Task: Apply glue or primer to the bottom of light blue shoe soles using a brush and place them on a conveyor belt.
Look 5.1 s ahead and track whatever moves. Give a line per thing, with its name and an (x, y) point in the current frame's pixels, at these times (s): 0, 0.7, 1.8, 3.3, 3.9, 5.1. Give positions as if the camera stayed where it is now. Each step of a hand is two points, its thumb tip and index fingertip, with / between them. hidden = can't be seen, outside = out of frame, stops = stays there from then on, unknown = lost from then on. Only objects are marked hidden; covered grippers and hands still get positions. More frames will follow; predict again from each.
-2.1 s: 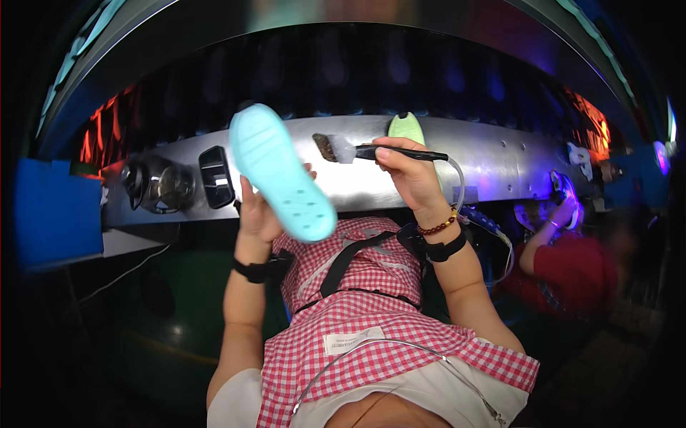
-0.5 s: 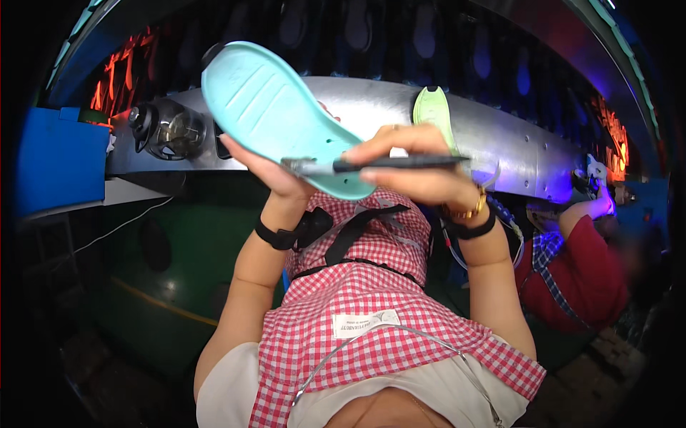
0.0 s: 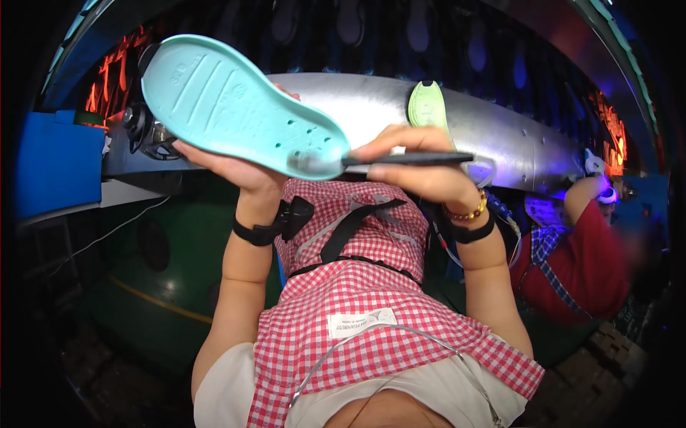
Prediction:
black-handled glue brush: (377, 160) (374, 193) (405, 177) (385, 164) (376, 179) (404, 181)
light blue shoe sole: (241, 112) (346, 98) (325, 143) (256, 111) (291, 84) (332, 149)
left hand: (173, 150)/(235, 70) (290, 114)/(329, 105) (249, 138)/(292, 133) (176, 108)/(242, 53) (230, 111)/(294, 72) (300, 126)/(324, 129)
right hand: (374, 176)/(362, 156) (373, 210)/(356, 193) (411, 187)/(401, 177) (395, 174)/(381, 152) (373, 189)/(357, 170) (410, 188)/(388, 182)

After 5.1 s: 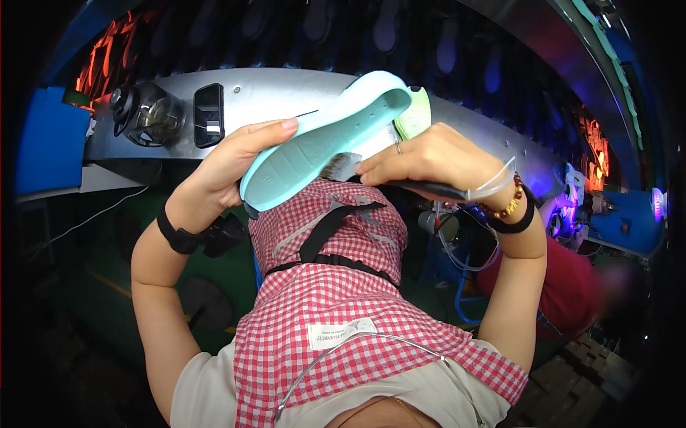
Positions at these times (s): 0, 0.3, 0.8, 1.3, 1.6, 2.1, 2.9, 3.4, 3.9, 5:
black-handled glue brush: (394, 180) (367, 133) (387, 82) (417, 115) (442, 132) (445, 139) (450, 148) (446, 148) (442, 143) (394, 129)
light blue shoe sole: (324, 144) (330, 124) (305, 112) hidden hidden hidden hidden hidden hidden hidden
left hand: (293, 118)/(315, 125) (284, 115)/(316, 117) (274, 112)/(304, 109) unknown
right hand: (400, 187)/(379, 179) (358, 146)/(348, 131) (372, 86)/(374, 73) (423, 124)/(419, 108) (444, 135)/(441, 124) (446, 141)/(444, 131) (450, 151)/(447, 141) (448, 150)/(445, 142) (444, 145)/(440, 137) (395, 134)/(390, 119)

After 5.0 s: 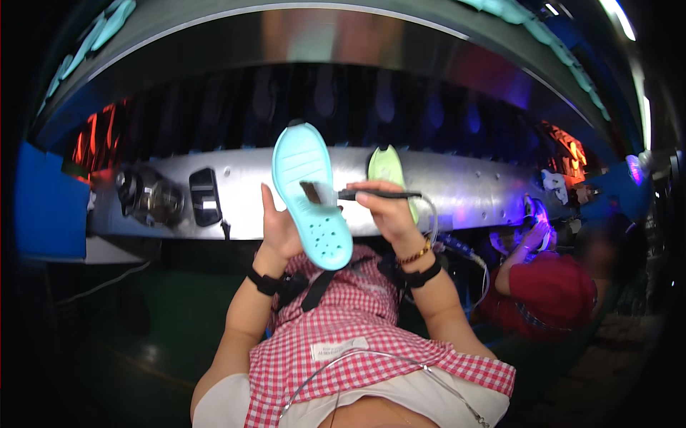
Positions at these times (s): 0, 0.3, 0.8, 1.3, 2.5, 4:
black-handled glue brush: (359, 195) (334, 169) (346, 201) (343, 235) (347, 252) (346, 264)
light blue shoe sole: (310, 195) (309, 210) (294, 212) (273, 197) (309, 176) (265, 200)
left hand: (264, 189)/(315, 178) (259, 190)/(314, 177) (248, 190)/(299, 177) (217, 189)/(269, 159) (265, 182)/(304, 181) (214, 189)/(256, 164)
right hand: (360, 199)/(354, 187) (327, 172)/(323, 161) (338, 214)/(330, 202) (335, 249)/(324, 237) (348, 269)/(331, 255) (341, 270)/(332, 263)

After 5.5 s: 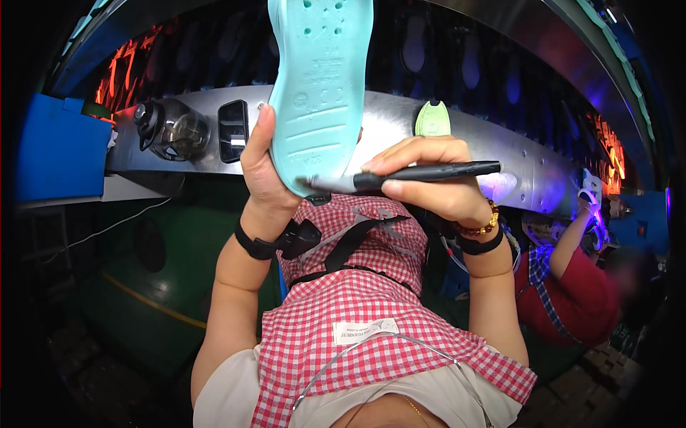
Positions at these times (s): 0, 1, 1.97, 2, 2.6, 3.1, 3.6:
black-handled glue brush: (394, 178) (439, 188) (453, 135) (457, 137) (465, 152) (428, 155) (451, 151)
light blue shoe sole: (318, 86) (355, 152) outside stops
left hand: (254, 105)/(310, 81) (325, 132)/(348, 137) outside outside (524, 333)/(482, 330) outside outside
right hand: (388, 191)/(376, 171) (435, 202)/(416, 192) (460, 138)/(452, 126) (463, 138)/(456, 126) (471, 152)/(463, 143) (430, 155)/(422, 149) (455, 153)/(447, 144)

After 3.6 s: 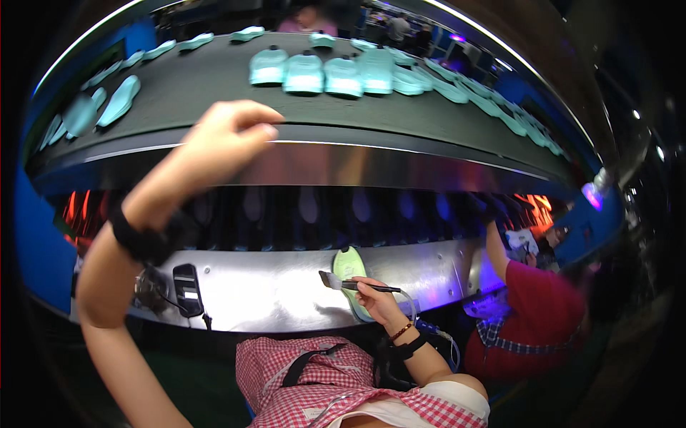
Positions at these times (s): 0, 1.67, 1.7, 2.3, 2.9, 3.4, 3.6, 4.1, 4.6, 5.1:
black-handled glue brush: (358, 285) (287, 275) (286, 273) (296, 311) (293, 316) (301, 288) (310, 289) (297, 306) (295, 314) (296, 332)
light blue shoe sole: (268, 66) (266, 303) (266, 302) (247, 299) (275, 294) (280, 294) (270, 292) (217, 282) (204, 275) (274, 276)
left hand: (271, 132)/(276, 122) (225, 291)/(271, 280) (226, 291)/(270, 280) (206, 292)/(249, 275) (234, 282)/(268, 267) (238, 283)/(275, 268) (228, 286)/(270, 272) (175, 290)/(222, 257) (157, 288)/(203, 249) (227, 286)/(255, 278)
right hand: (361, 285)/(353, 279) (286, 277)/(282, 269) (283, 275)/(279, 267) (291, 319)/(283, 312) (296, 317)/(288, 311) (302, 294)/(294, 287) (315, 293)/(313, 282) (293, 317)/(282, 303) (300, 324)/(289, 312) (295, 336)/(283, 327)

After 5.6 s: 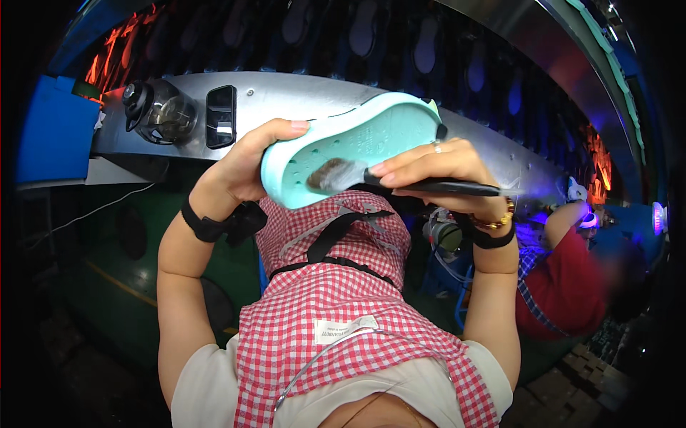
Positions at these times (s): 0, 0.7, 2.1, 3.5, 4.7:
black-handled glue brush: (401, 182) (381, 155) (380, 177) (410, 192) (449, 138)
light blue shoe sole: (349, 148) (307, 139) (298, 83) (342, 146) (204, 5)
left hand: (301, 126)/(333, 136) (241, 100)/(315, 80) (240, 106)/(304, 72) (316, 123)/(334, 131) (127, 50)/(194, 13)
right hand: (407, 196)/(393, 184) (373, 163)/(369, 147) (372, 182)/(366, 163) (416, 196)/(396, 190) (462, 149)/(451, 129)

